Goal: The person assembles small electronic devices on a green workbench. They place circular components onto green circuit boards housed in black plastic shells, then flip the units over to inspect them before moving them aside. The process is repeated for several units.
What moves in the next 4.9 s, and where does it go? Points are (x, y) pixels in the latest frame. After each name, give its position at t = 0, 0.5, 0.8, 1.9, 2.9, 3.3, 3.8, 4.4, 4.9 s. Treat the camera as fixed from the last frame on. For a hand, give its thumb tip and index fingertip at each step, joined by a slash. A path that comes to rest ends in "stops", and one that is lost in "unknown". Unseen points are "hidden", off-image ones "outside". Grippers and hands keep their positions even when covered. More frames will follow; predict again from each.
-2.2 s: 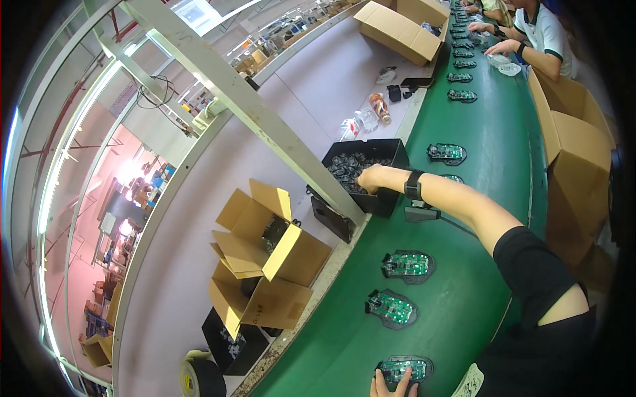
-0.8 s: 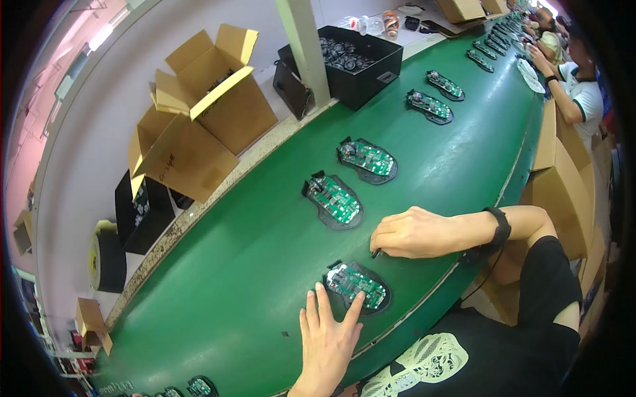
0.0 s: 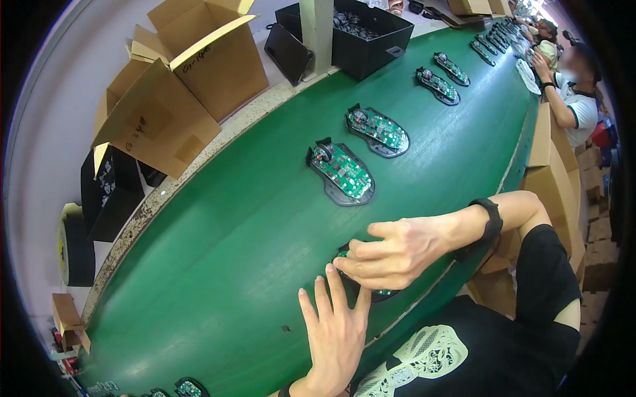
black mouse base with green circuit board: (366, 275) (370, 272) (371, 268) (373, 262) (363, 277) (371, 280) (378, 288) (376, 286) (361, 282)
left hand: (353, 307)/(361, 277) (356, 304)/(369, 270) (358, 304)/(371, 267) (362, 296)/(371, 264) (347, 301)/(366, 277) (352, 307)/(347, 261) (357, 299)/(358, 283) (355, 298)/(355, 284) (343, 292)/(344, 279)
right hand: (368, 273)/(363, 264) (371, 263)/(351, 255) (371, 261)/(352, 251) (389, 257)/(365, 244) (396, 279)/(386, 273) (385, 282)/(375, 264) (387, 291)/(383, 278) (383, 289)/(381, 274) (372, 284)/(369, 267)

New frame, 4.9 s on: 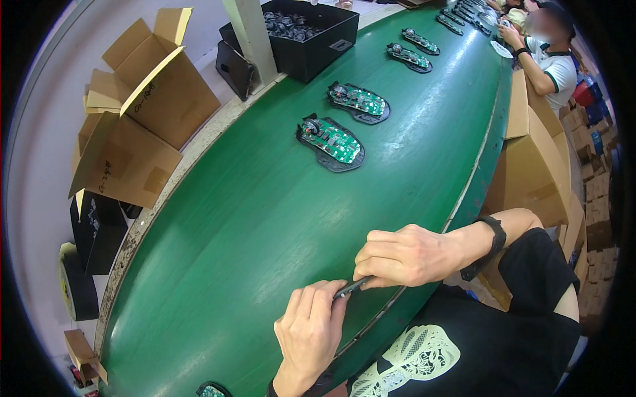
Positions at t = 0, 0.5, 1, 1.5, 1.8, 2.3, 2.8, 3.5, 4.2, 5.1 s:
black mouse base with green circuit board: (356, 286) (327, 280) (326, 280) (272, 251) (265, 226) (251, 214) stops
left hand: (339, 297)/(338, 286) (326, 289)/(291, 252) (325, 287)/(287, 246) (277, 252)/(231, 216) (261, 223)/(218, 189) (270, 269)/(237, 237) (288, 282)/(288, 265) (270, 291)/(276, 309) (254, 295)/(251, 326) (241, 323)/(242, 348)
right hand: (367, 286)/(362, 271) (339, 271)/(337, 267) (342, 257)/(329, 261) (332, 227)/(318, 220) (329, 216)/(317, 209) (316, 217)/(306, 212) (295, 275)/(287, 279) (295, 312)/(301, 302) (356, 292)/(368, 292) (297, 40)/(305, 39)

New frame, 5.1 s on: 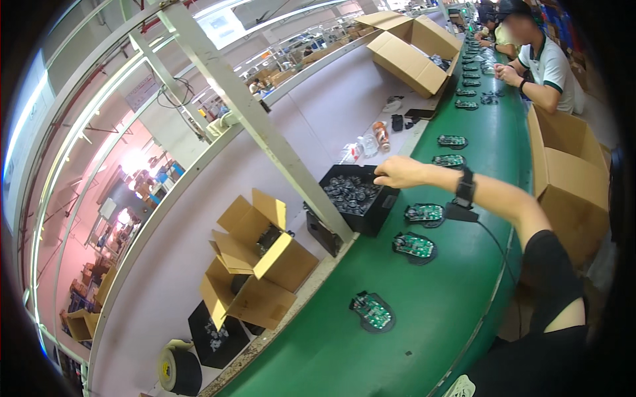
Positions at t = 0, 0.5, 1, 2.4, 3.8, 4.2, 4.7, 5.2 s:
handful of round scroll wheels: hidden hidden (357, 189) (377, 341) stops
round scroll wheel: hidden hidden hidden (401, 337) (406, 342) (400, 361) (413, 335) (413, 333)
black mouse base with green circuit board: hidden hidden hidden outside (404, 371) (409, 365) (412, 362) (398, 374)
black mouse base with green circuit board: hidden hidden hidden outside (329, 379) stops
left hand: outside (363, 395)/outside (360, 395)/outside outside (412, 394)/(398, 368) (411, 391)/(404, 364) (408, 385)/(407, 357) (397, 394)/(386, 370)
right hand: (376, 183)/(381, 179) (366, 217)/(346, 208) (354, 195)/(359, 190) (395, 329)/(379, 328) (417, 346)/(404, 338) (413, 361)/(398, 354) (429, 338)/(413, 333) (423, 372)/(405, 359)

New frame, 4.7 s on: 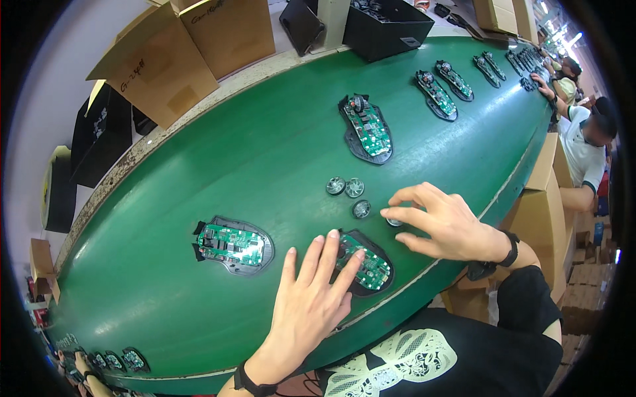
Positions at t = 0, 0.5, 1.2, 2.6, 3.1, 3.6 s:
round scroll wheel: (395, 218) (400, 204) stops
black mouse base with green circuit board: (362, 262) (338, 273) (344, 268) (345, 262) (347, 257) (345, 262)
left hand: (341, 295)/(362, 251) (322, 304)/(325, 260) (317, 294)/(331, 255) (330, 291)/(334, 249) (324, 297)/(324, 253) (330, 290)/(335, 258)
right hand: (404, 235)/(390, 215) (371, 285)/(358, 253) (374, 278)/(358, 249) (373, 270)/(357, 241) (376, 265)/(359, 237) (370, 268)/(349, 244)

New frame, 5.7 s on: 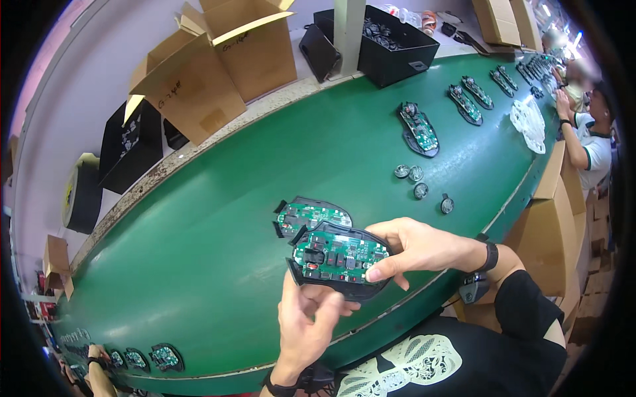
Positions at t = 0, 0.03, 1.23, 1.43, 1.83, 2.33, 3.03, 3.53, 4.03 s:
black mouse base with green circuit board: (340, 260) (340, 261) (351, 265) (351, 263) (348, 260) (347, 256) (346, 253) (327, 252) (317, 257)
left hand: (341, 291)/(302, 250) (342, 291)/(312, 253) (349, 282)/(338, 267) (350, 282)/(337, 268) (340, 279)/(335, 259) (349, 289)/(330, 249) (364, 289)/(340, 254) (347, 279)/(327, 251) (332, 284)/(320, 253)
right hand: (365, 279)/(350, 263) (363, 280)/(348, 264) (370, 289)/(357, 242) (368, 287)/(355, 242) (366, 273)/(346, 254) (363, 267)/(342, 248) (362, 278)/(350, 237) (347, 276)/(340, 215) (346, 294)/(320, 251)

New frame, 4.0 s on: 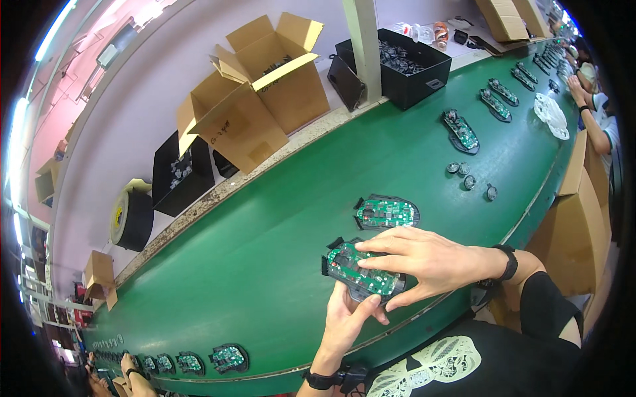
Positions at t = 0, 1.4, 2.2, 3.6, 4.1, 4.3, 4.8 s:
black mouse base with green circuit board: (364, 270) (362, 272) (339, 269) stops
left hand: (378, 294)/(365, 267) (374, 303)/(366, 264) (362, 292)/(347, 270) (364, 284)/(355, 269) stops
right hand: (391, 303)/(366, 263) (387, 305)/(368, 282) (376, 300)/(362, 279) (373, 284)/(364, 260) (377, 285)/(368, 269) stops

